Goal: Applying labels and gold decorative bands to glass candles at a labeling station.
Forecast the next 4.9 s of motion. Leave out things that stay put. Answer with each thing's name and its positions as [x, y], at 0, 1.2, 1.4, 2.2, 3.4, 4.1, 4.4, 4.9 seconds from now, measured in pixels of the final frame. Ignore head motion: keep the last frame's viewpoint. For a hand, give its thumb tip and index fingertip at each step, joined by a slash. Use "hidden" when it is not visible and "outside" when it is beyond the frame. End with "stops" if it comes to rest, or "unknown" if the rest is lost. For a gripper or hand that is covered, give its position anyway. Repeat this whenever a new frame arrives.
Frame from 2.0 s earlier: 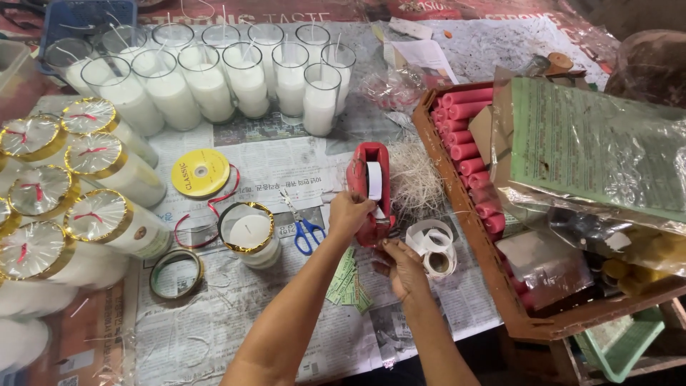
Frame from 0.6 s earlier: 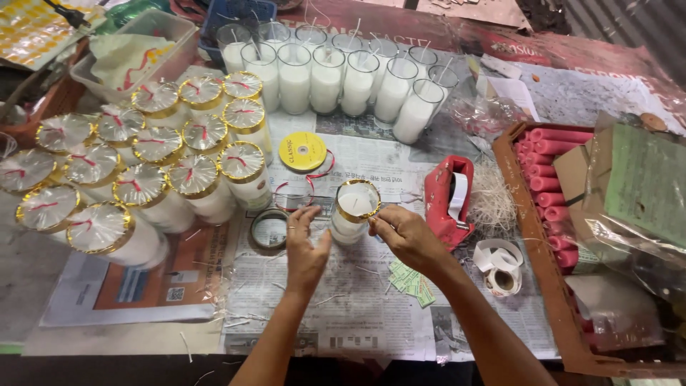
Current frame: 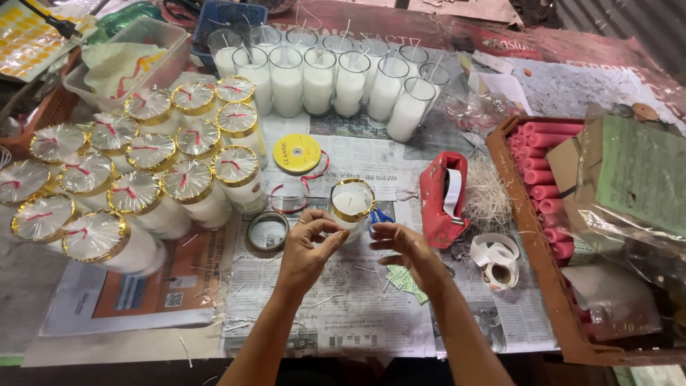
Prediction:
white tape roll: [499, 272] [499, 272] [499, 272] [499, 272] [499, 272] [491, 259] [494, 262] [498, 274]
left hand: [347, 234]/[346, 231] [341, 216]/[337, 214] [340, 215]/[335, 212] [348, 215]/[349, 217] [332, 271]/[330, 251] [344, 287]/[343, 269] stops
right hand: [398, 229]/[374, 226] [367, 215]/[369, 214] [366, 217]/[374, 207] [355, 220]/[355, 217] [505, 246]/[500, 236] [475, 265]/[486, 249] [483, 266]/[497, 253] [388, 239]/[384, 230]

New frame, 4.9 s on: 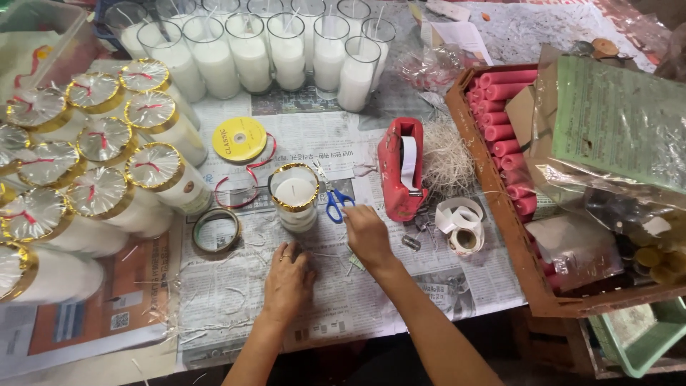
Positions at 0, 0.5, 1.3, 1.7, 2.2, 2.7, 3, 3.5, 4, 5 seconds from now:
blue-handled scissors: [336, 198] [348, 201] [511, 313] [493, 294] [481, 297] [470, 297] [460, 299] [464, 279] stops
curled white tape strip: [454, 212] [454, 212] [467, 211] [473, 210] [459, 220] [454, 217] [445, 221] [445, 229] [439, 230] [440, 234]
left hand: [311, 273]/[307, 255] [306, 275]/[304, 257] [467, 223]/[470, 209] [454, 218]/[464, 217] [439, 225]/[443, 225] [468, 246]/[451, 221] [444, 233]/[446, 220] [444, 247]/[447, 232] [440, 247]/[442, 235] [439, 247]/[441, 244]
right hand: [347, 218]/[342, 210] [357, 215]/[352, 201] [511, 323]/[507, 311] [490, 307]/[489, 288] [481, 312]/[481, 292] [470, 304]/[463, 295] [465, 303]/[450, 305] [467, 282]/[451, 277] [463, 289]/[453, 280] [469, 281]/[459, 278]

